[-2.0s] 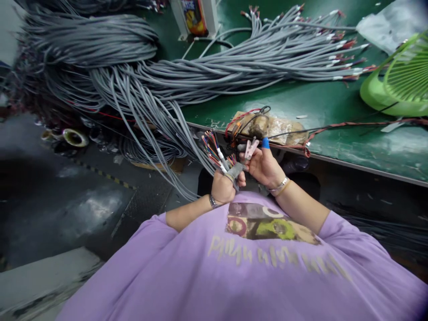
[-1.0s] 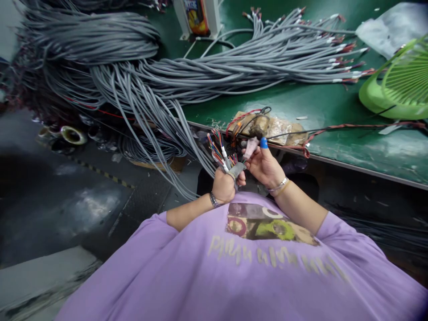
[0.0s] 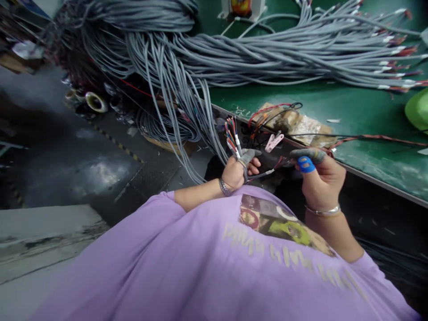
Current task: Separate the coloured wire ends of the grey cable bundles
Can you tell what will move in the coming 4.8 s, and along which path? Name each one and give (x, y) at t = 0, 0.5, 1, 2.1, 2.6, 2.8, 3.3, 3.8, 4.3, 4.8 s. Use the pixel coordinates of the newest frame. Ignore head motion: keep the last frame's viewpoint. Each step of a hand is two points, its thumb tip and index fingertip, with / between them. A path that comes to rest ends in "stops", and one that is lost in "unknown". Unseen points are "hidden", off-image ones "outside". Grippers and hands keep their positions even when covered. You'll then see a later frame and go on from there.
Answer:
bunch of grey cables with coloured wire ends: (237, 150) (234, 156) (236, 162) (208, 158) (225, 157) (235, 159) (237, 157) (237, 157) (243, 158) (239, 159)
left hand: (256, 146)/(256, 157) (251, 158)/(252, 167) (252, 174)/(245, 180) (227, 159)/(231, 164) (246, 155)/(246, 156) (257, 162)/(255, 165) (257, 162)/(248, 169) (261, 161)/(252, 166) (267, 163)/(255, 171) (262, 163)/(252, 172)
right hand: (299, 159)/(292, 154) (266, 185)/(258, 182) (259, 179)/(259, 181) (229, 181)/(233, 179) (254, 173)/(252, 177) (253, 172)/(256, 169) (252, 160)/(258, 165) (259, 163)/(262, 165) (262, 162)/(260, 160) (258, 159)/(259, 163)

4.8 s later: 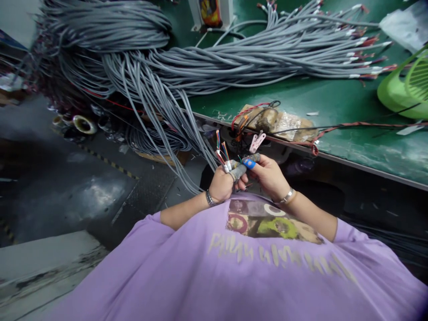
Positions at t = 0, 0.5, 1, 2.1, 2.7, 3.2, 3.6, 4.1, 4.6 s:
bunch of grey cables with coloured wire ends: (226, 164) (224, 164) (224, 159) (235, 153) (232, 155) stops
left hand: (249, 165)/(241, 175) (246, 163)/(239, 172) (246, 162)/(237, 169) (252, 161)/(244, 164) (250, 157)/(242, 165) (253, 156)/(245, 165) (251, 159)/(243, 168) (253, 156)/(245, 165) (253, 161)/(244, 169)
right hand: (243, 161)/(247, 165) (243, 161)/(249, 165) (269, 146)/(261, 161) (269, 126)/(249, 141) (265, 127)/(252, 142) (268, 126)/(249, 136) (266, 126)/(253, 143) (267, 123)/(250, 137) (272, 125)/(251, 143)

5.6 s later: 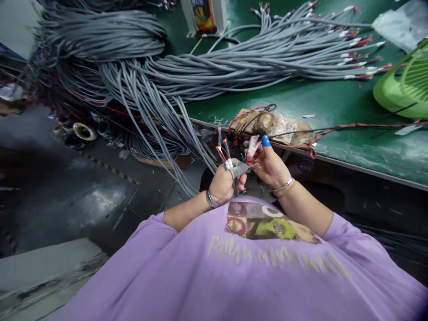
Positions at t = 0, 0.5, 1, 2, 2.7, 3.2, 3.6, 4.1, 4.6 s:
left hand: (250, 164)/(240, 171) (247, 162)/(239, 168) (250, 162)/(241, 169) (253, 175)/(245, 185) (246, 169)/(242, 177) (242, 165)/(238, 172) (247, 168)/(241, 176) (245, 167)/(240, 175) (239, 165)/(235, 171)
right hand: (266, 130)/(249, 146) (259, 131)/(252, 147) (259, 132)/(251, 143) (247, 166)/(249, 170) (243, 166)/(249, 168) (244, 169)/(251, 170) (242, 167)/(247, 168) (241, 165)/(247, 169) (240, 171)/(246, 171)

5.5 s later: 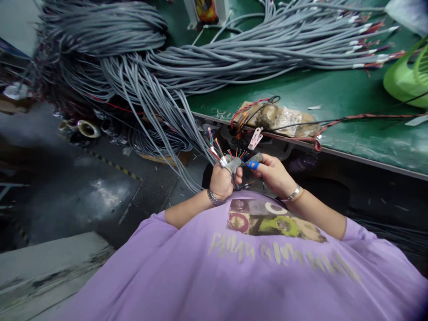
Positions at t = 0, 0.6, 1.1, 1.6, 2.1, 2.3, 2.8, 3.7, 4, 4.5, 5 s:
bunch of grey cables with coloured wire ends: (223, 160) (228, 154) (233, 153) (229, 157) (230, 155) (231, 155) (227, 158) (229, 155) (227, 159) stops
left hand: (241, 157)/(236, 165) (248, 155)/(240, 162) (252, 154)/(244, 162) (249, 160)/(243, 166) (252, 156)/(243, 162) (254, 156)/(244, 162) (249, 158)/(241, 164) (250, 154)/(241, 161) (248, 157)/(240, 165) (247, 160)/(241, 167) (245, 159)/(240, 166)
right hand: (247, 165)/(253, 168) (265, 131)/(256, 145) (264, 122)/(249, 137) (271, 122)/(252, 142) (266, 125)/(249, 136) (264, 125)/(251, 137) (262, 126)/(255, 140) (269, 121)/(252, 137) (271, 123)/(251, 140) (245, 162)/(250, 160) (263, 145)/(263, 149)

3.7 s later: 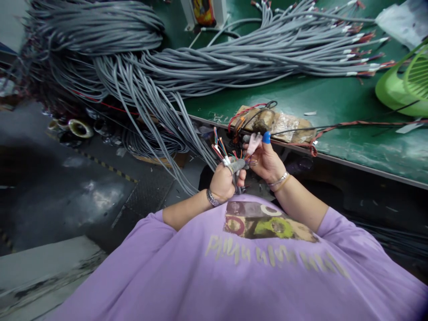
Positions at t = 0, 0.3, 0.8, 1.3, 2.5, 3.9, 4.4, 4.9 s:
bunch of grey cables with coloured wire ends: (226, 160) (224, 164) (224, 167) (222, 166) (224, 169) (225, 168) (231, 170) (229, 169)
left hand: (247, 159)/(238, 166) (245, 163)/(237, 169) (244, 165)/(238, 171) (242, 164)/(237, 170) (242, 167)/(237, 173) (244, 166)/(238, 175) (249, 173)/(243, 181) (249, 170)/(241, 178)
right hand: (266, 126)/(249, 142) (268, 128)/(249, 145) (242, 167)/(247, 164) (260, 149)/(260, 153) unknown

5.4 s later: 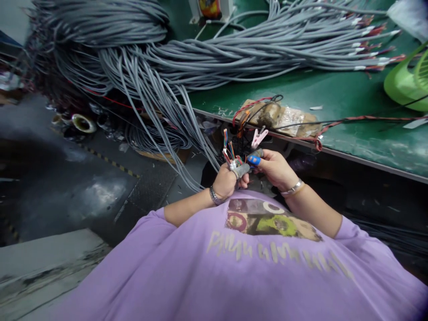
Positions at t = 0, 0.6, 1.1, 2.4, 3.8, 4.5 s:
bunch of grey cables with coloured wire ends: (231, 163) (232, 153) (238, 150) (231, 156) (229, 160) (225, 158)
left hand: (252, 163)/(244, 173) (254, 154)/(245, 163) (261, 153)/(250, 159) (254, 156)/(245, 163) (248, 159)/(243, 167) (243, 155)/(240, 164)
right hand: (247, 159)/(252, 161) (268, 123)/(253, 141) (269, 119)/(254, 137) (272, 122)/(256, 142) (245, 155)/(250, 159) (249, 152)/(253, 158)

